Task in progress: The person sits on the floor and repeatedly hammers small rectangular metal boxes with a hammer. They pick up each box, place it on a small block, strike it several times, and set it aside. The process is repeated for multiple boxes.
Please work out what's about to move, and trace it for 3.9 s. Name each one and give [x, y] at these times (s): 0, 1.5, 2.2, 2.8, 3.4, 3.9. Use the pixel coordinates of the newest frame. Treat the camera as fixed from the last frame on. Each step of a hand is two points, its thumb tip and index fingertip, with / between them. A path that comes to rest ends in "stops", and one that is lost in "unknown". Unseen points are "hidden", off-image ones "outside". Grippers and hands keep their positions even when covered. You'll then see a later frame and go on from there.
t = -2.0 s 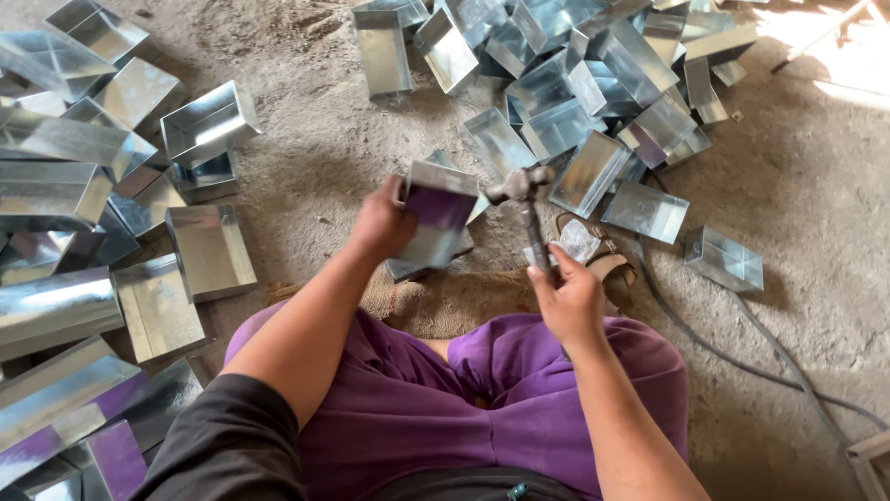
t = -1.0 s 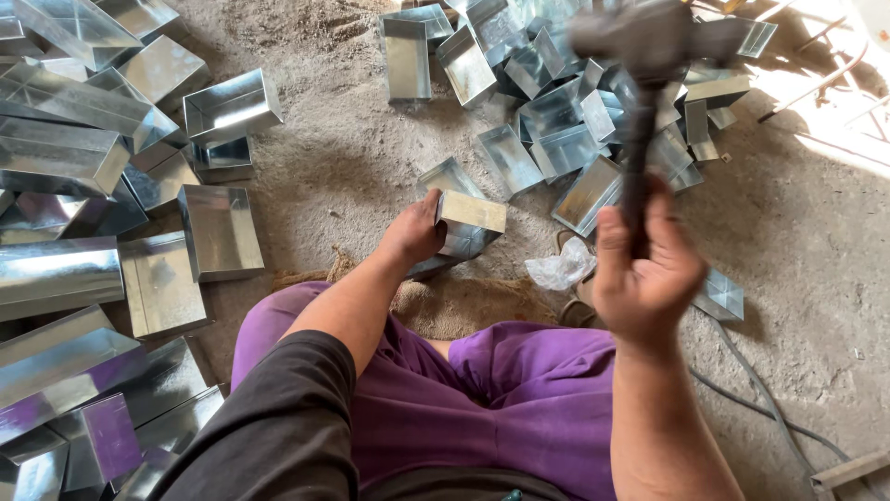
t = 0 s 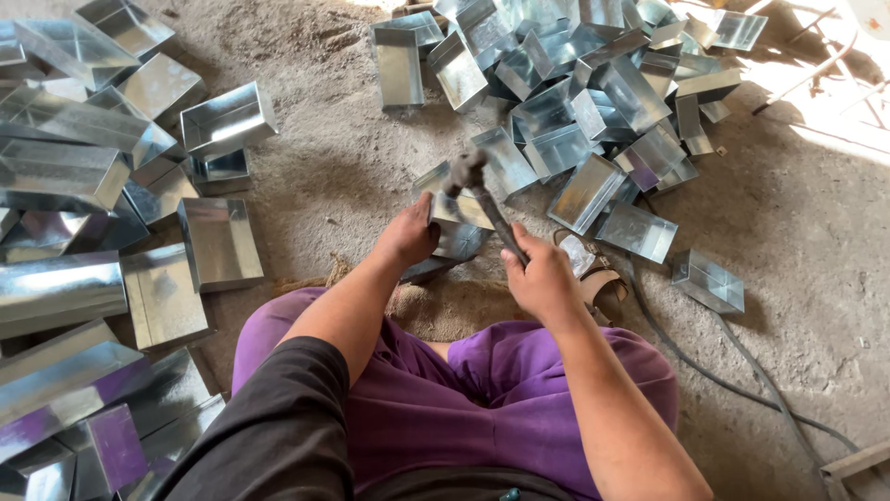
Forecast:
ball-peen hammer: [491, 210] [505, 235] [517, 240] [514, 239] [528, 241] [554, 237]
small rectangular metal box: [460, 223] [405, 223] [409, 233] [410, 228] [416, 221] [404, 229]
left hand: [432, 225]/[427, 197] [411, 221]/[420, 217] [425, 232]/[408, 194] [408, 249]/[423, 197] [409, 208]/[409, 174] [415, 226]/[422, 222]
right hand: [506, 252]/[516, 224] [512, 258]/[518, 235] [516, 263]/[523, 243] [513, 265]/[521, 245] [522, 265]/[524, 248] [536, 258]/[539, 246]

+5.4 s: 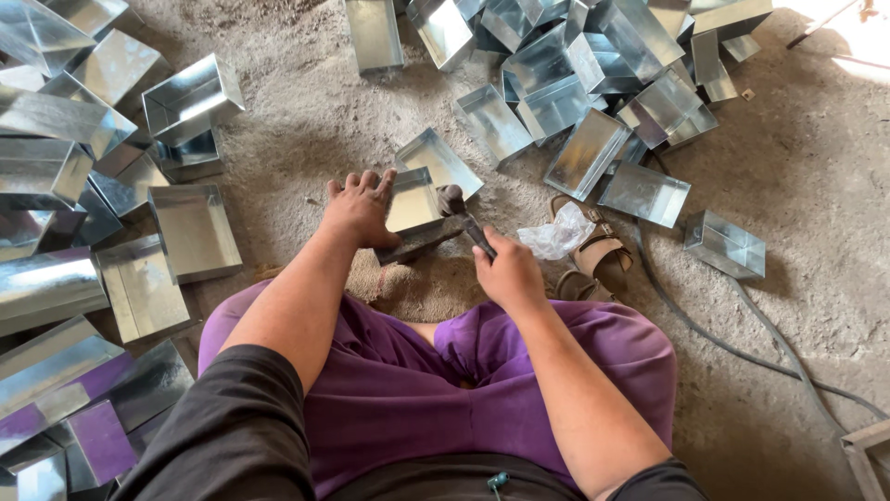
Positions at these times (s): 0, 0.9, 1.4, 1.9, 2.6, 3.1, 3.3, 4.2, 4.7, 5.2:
ball-peen hammer: [470, 227] [468, 212] [478, 207] [495, 216] [488, 213] [610, 223] [475, 210] [471, 277] stops
small rectangular metal box: [396, 205] [366, 228] [357, 219] [391, 169] [417, 173] [372, 220] [370, 219] [389, 194] [387, 207] [388, 213]
left hand: [396, 250]/[389, 168] [377, 220]/[344, 186] [373, 211]/[345, 179] [387, 205]/[363, 127] [418, 229]/[380, 151] [385, 207]/[377, 201] [378, 207]/[371, 203] [389, 238]/[383, 153] [378, 241]/[384, 162] [369, 239]/[386, 166]
right hand: [477, 246]/[484, 226] [473, 235]/[478, 216] [477, 235]/[485, 220] [488, 232]/[492, 235] [485, 234]/[493, 219] [566, 246]/[567, 222] [474, 233]/[472, 224] [527, 246]/[523, 228] outside [555, 250]/[554, 216]

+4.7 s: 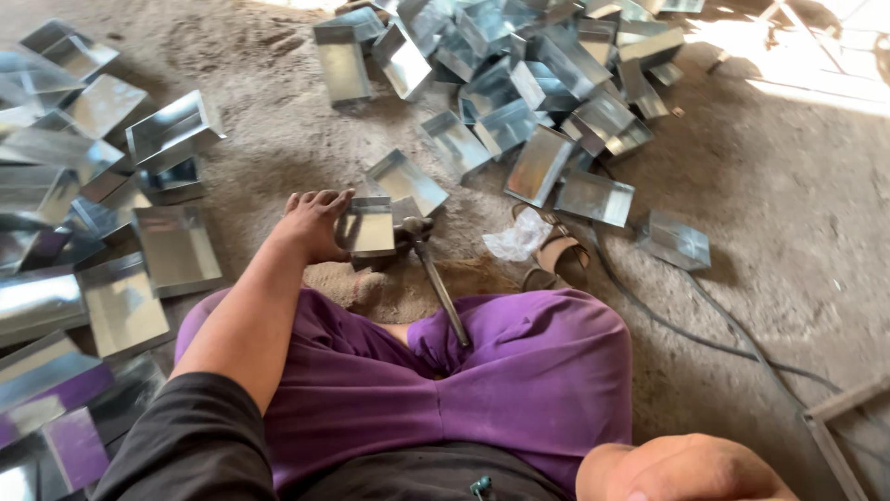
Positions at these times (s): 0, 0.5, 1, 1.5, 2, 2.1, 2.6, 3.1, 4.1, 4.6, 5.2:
ball-peen hammer: [434, 274] [434, 274] [446, 241] [421, 227] [462, 216] [463, 214] [467, 222] [547, 108] [464, 209] [446, 234] [441, 238]
small rectangular metal box: [356, 228] [358, 234] [353, 239] [361, 240] [364, 234] [373, 227] [378, 240] [406, 212] [398, 213] [357, 227] [356, 223]
left hand: [350, 261]/[351, 187] [341, 260]/[353, 190] [352, 272]/[353, 202] [354, 272]/[360, 207] [364, 272]/[363, 198] [378, 271]/[361, 198] [358, 216]/[363, 213] [376, 215]/[374, 186] [365, 208]/[368, 194] [366, 221]/[376, 216] [357, 218]/[353, 189]
right hand: [648, 453]/[643, 400] [500, 242]/[498, 214] [447, 264]/[451, 246] [438, 250]/[436, 220] [461, 245]/[474, 218] [461, 244]/[475, 217] [463, 248]/[477, 222] [506, 176]/[529, 130] [463, 239]/[476, 211] [460, 251]/[469, 230] [457, 255]/[458, 237]

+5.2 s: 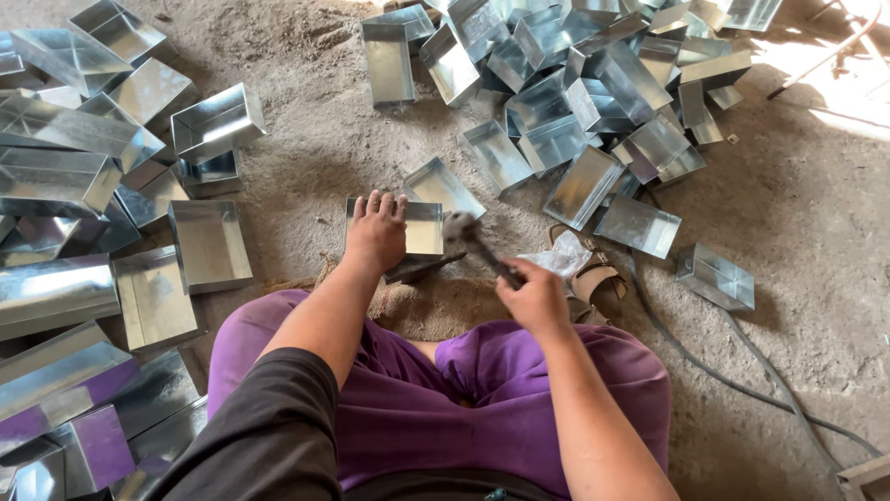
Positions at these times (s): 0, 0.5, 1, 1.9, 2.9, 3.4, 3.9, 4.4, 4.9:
ball-peen hammer: [485, 255] [517, 239] [521, 238] [480, 249] [474, 308] [486, 312] [494, 289] [501, 288] [520, 266]
small rectangular metal box: [398, 228] [407, 239] [365, 241] [398, 250] outside hidden hidden hidden hidden
small rectangular metal box: [211, 245] [211, 245] [211, 245] [211, 245] [211, 245] [211, 245] [211, 245] [217, 236] [402, 186]
left hand: [400, 224]/[399, 194] [409, 251]/[404, 196] [381, 218]/[390, 216] [396, 291]/[417, 218] outside [223, 285]/[180, 253] [221, 328]/[202, 309] [236, 273]/[237, 266] [363, 219]/[362, 209]
right hand: [502, 276]/[504, 257] [513, 268]/[520, 254] [515, 267]/[519, 256] [486, 276]/[493, 258] [477, 321]/[476, 328] [469, 315]/[482, 322] [483, 298]/[495, 304] [497, 297]/[494, 286] [511, 269]/[524, 252]

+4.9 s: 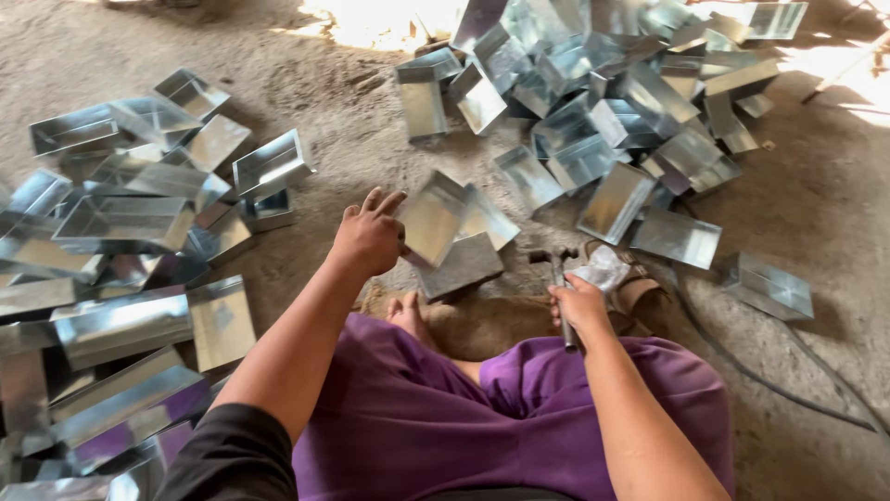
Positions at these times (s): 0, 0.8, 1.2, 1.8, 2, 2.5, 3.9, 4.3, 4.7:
ball-peen hammer: [560, 284] [569, 255] [490, 270] [501, 265] [600, 248] [503, 256] [491, 260] [766, 256] [501, 260]
small rectangular metal box: [431, 218] [423, 250] [415, 255] [419, 258] [416, 274] [415, 267] [431, 231] [395, 266] [405, 273]
left hand: [401, 251]/[400, 241] [418, 297]/[421, 219] [415, 296]/[415, 218] [419, 294]/[412, 226] [425, 265]/[404, 231] [423, 260]/[393, 237] [446, 275]/[408, 206] [410, 256]/[401, 249] [415, 262]/[400, 245]
right hand: [551, 288]/[564, 270] [546, 291]/[573, 262] [504, 303]/[504, 265] [509, 300]/[513, 270] [578, 296]/[578, 278] [513, 291]/[523, 264] [502, 295]/[510, 270] [675, 294]/[693, 256] [511, 285]/[519, 273]

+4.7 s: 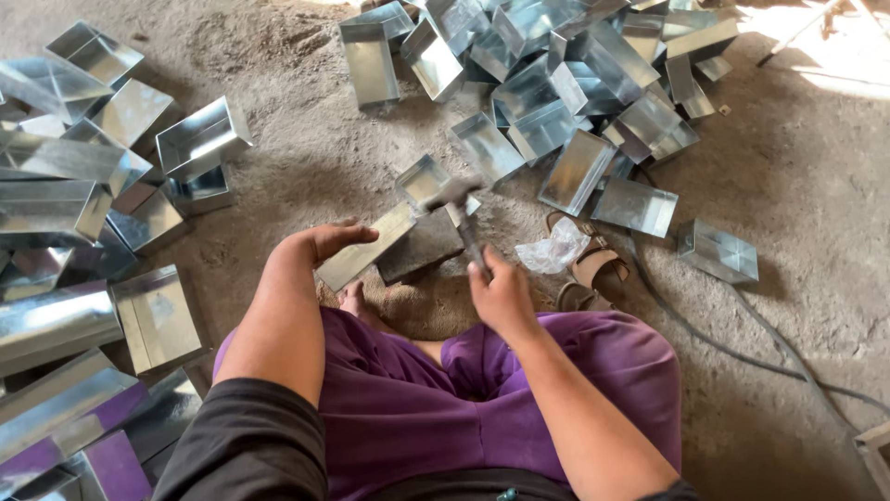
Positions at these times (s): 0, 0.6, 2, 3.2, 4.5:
ball-peen hammer: [467, 231] [510, 227] [755, 185] [508, 233] [446, 252]
small rectangular metal box: [366, 246] [394, 243] [443, 221] [401, 225] [400, 215]
left hand: [375, 234]/[357, 216] [391, 226]/[376, 212] [412, 222]/[406, 195] [383, 224]/[355, 174] [363, 222]/[366, 209]
right hand: [478, 256]/[486, 244] [503, 252]/[502, 256] [647, 236]/[675, 190] [507, 275]/[515, 250] [462, 288]/[468, 262]

